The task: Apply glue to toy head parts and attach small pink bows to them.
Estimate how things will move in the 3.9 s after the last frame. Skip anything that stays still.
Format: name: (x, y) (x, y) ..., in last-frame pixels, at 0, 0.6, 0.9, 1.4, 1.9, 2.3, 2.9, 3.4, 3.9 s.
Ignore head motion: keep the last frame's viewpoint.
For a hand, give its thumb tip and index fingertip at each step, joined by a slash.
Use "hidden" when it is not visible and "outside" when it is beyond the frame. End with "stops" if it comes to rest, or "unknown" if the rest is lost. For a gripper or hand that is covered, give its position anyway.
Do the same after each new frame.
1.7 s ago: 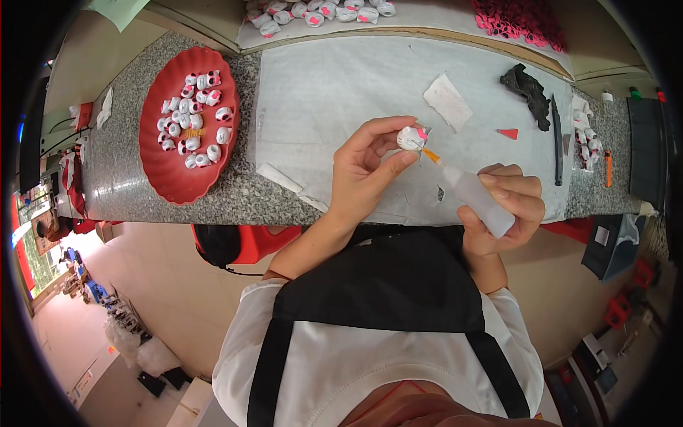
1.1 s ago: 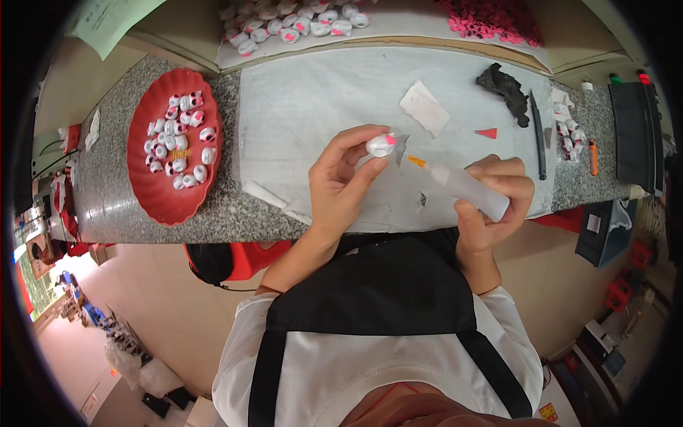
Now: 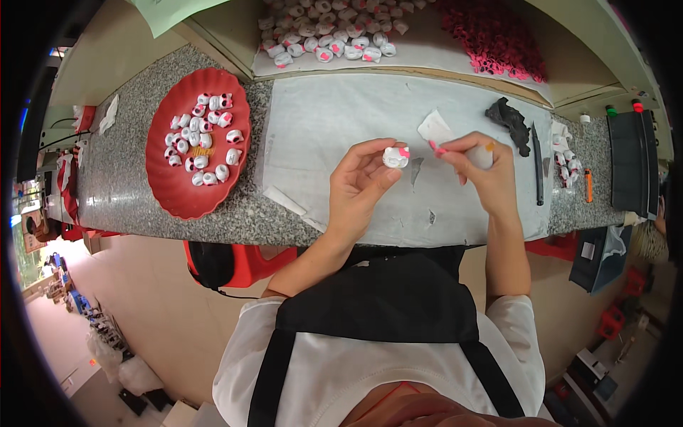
translucent glue bottle with orange nozzle: (481, 156) (462, 186) (464, 185) (455, 186) (456, 190) stops
white toy cat head with pink bow: (396, 157) (409, 168) (411, 171) (413, 177) (419, 188) (420, 184) (418, 183) (415, 192) (413, 181)
tiny pink toy sunglasses: (435, 148) (413, 183) (414, 180) (413, 186) hidden hidden hidden hidden (416, 191)
left hand: (399, 174)/(391, 142) (405, 183)/(407, 156) (409, 185)/(410, 160) (407, 187)/(408, 164) (410, 198)/(414, 178) (412, 197)/(417, 174) (411, 198)/(415, 174) (407, 202)/(408, 184) (405, 192)/(407, 172)
right hand: (449, 152)/(449, 150) (428, 184)/(425, 180) (429, 180)/(427, 177) (418, 194)/(417, 160) (422, 199)/(419, 175) (422, 197)/(420, 172) (424, 196)/(421, 171) (421, 204)/(418, 181) (419, 198)/(415, 169)

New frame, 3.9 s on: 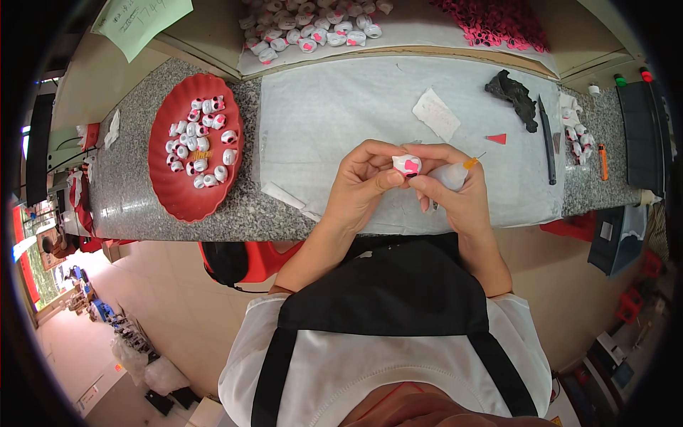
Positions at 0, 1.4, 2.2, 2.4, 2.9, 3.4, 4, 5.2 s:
translucent glue bottle with orange nozzle: (450, 175) (478, 147) (399, 195) (440, 179) (457, 184) (460, 178) (462, 182) (455, 165)
white toy cat head with pink bow: (407, 164) (377, 155) (362, 151) (368, 155) (408, 169) (426, 174) (428, 183) hidden
folded white tissue: (435, 114) (433, 129) (382, 150) (401, 149) (437, 133) stops
left hand: (399, 177)/(399, 156) (384, 165)/(377, 139) (371, 163)/(367, 137) (373, 163)/(370, 140) (414, 182)/(401, 135) (413, 189)/(415, 159) (417, 194)/(420, 168) (376, 21)/(390, 7)
right hand: (414, 183)/(408, 152) (440, 139)/(441, 132) (398, 180)/(395, 164) (424, 176)/(425, 155) (419, 190)/(419, 154) (432, 187)/(423, 163) (433, 194)/(432, 175) (425, 168)/(429, 130)

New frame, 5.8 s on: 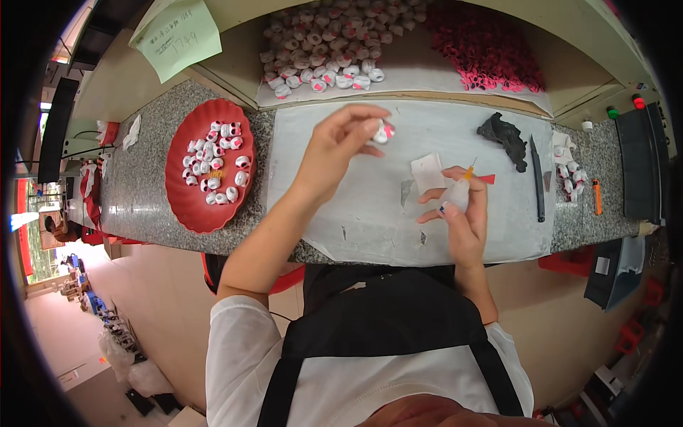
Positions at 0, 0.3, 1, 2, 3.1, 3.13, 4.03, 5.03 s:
translucent glue bottle with orange nozzle: (457, 194) (488, 193) (447, 234) (446, 237) (462, 222) (471, 215) (436, 45) (444, 104)
white toy cat head with pink bow: (381, 131) (391, 175) (387, 179) (391, 182) (382, 179) (380, 177) (385, 179) (373, 169)
left hand: (377, 121)/(387, 111) (389, 186)/(394, 163) (387, 194)/(382, 158) (391, 197)/(386, 162) (391, 197)/(384, 166) (387, 195)/(379, 163) (387, 192)/(382, 162) (376, 183)/(368, 155)
right hand: (450, 207)/(455, 176) (477, 204)/(489, 178) (420, 252)/(463, 225) (420, 249)/(460, 229) (442, 229)/(476, 210) (450, 219)/(482, 200) (436, 49)/(439, 38) (452, 108)/(442, 92)

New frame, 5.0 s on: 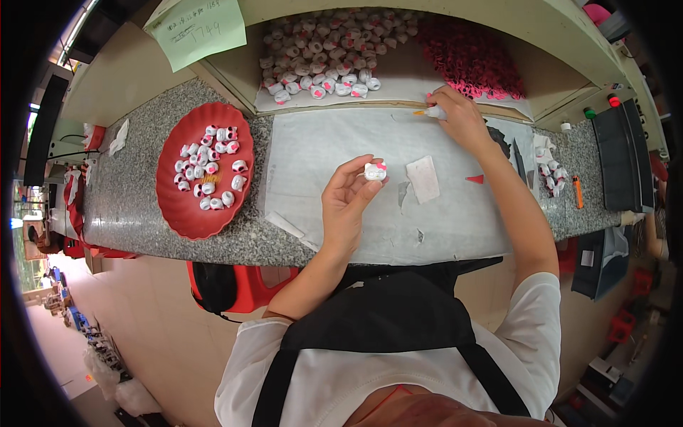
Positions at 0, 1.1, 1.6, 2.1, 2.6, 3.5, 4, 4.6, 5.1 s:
translucent glue bottle with orange nozzle: (435, 112) (437, 185) (437, 196) (439, 198) (441, 200) (442, 198) (427, 196) (452, 197) (441, 206)
white toy cat head with pink bow: (376, 171) (390, 184) (402, 198) (403, 201) (404, 196) (406, 203) (315, 178) hidden hidden
tiny pink toy sunglasses: hidden (393, 193) (397, 197) (401, 202) (405, 206) (408, 213) hidden hidden hidden
left hand: (379, 184)/(370, 158) (391, 199)/(390, 175) (398, 211)/(399, 191) (397, 210)/(401, 197) (399, 209)/(404, 188) (402, 218)/(408, 195) (318, 188)/(316, 173) (461, 55)/(462, 36) (458, 68)/(452, 36)
right hand: (443, 116)/(434, 101) (407, 196)/(413, 180) (407, 209)/(405, 188) (408, 214)/(410, 195) (411, 209)/(408, 188) (416, 215)/(413, 196) (404, 207)/(398, 172) (436, 193)/(437, 177) (430, 205)/(433, 185)

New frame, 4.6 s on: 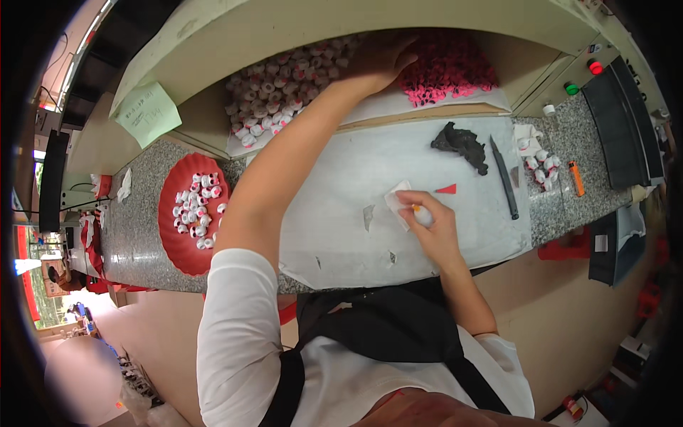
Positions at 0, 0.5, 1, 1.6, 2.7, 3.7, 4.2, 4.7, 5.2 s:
translucent glue bottle with orange nozzle: (423, 215) (411, 226) (410, 224) (426, 216) (428, 217) (436, 213) (409, 247) (401, 252) (397, 255)
folded white tissue: (398, 201) (401, 200) (392, 203) (396, 211) (396, 211) (379, 211) stops
left hand: (414, 61)/(412, 40) (419, 74)/(407, 41) (437, 92)/(429, 58) (355, 58)/(354, 50) (361, 70)/(367, 59) (342, 223)/(339, 205) (348, 229)/(342, 200) stops
right hand: (406, 213)/(405, 196) (401, 225)/(399, 206) (399, 223)/(397, 208) (406, 210)/(405, 202) (406, 212)/(406, 200) (430, 227)/(436, 201) (392, 265)/(427, 238) (383, 270)/(417, 244) (380, 273)/(414, 247)

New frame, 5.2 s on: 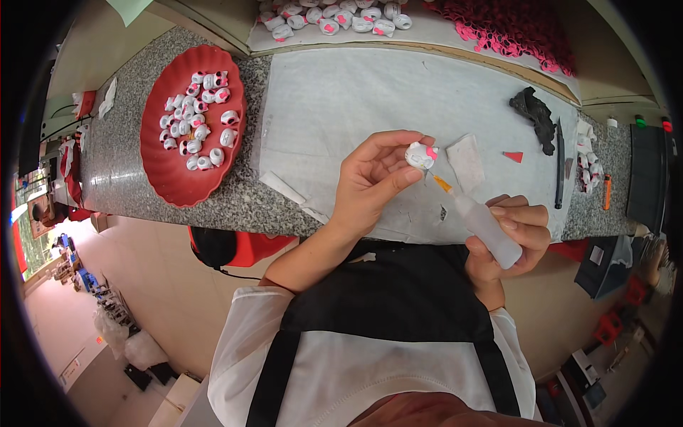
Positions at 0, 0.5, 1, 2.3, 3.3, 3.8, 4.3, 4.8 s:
translucent glue bottle with orange nozzle: (487, 227) (489, 229) (486, 233) (520, 137) (509, 170) (485, 187) (481, 181) (472, 187)
white toy cat head with pink bow: (420, 156) (420, 157) (422, 158) (397, 139) (412, 148) (426, 161) (431, 169) (436, 180)
tiny pink toy sunglasses: hidden hidden hidden hidden (469, 157) (433, 180) (433, 178) hidden
left hand: (418, 175)/(417, 136) (418, 176)/(418, 136) (419, 176)/(419, 136) (399, 159)/(389, 123) (412, 166)/(405, 128) (422, 175)/(425, 147) (425, 184)/(429, 157) (423, 193)/(432, 169)
right hand: (461, 245)/(506, 223) (463, 246)/(509, 225) (459, 250)/(504, 228) (500, 142)/(519, 121) (472, 158)/(476, 151) (447, 186)/(454, 178) (443, 182)/(451, 174) (437, 194)/(442, 166)

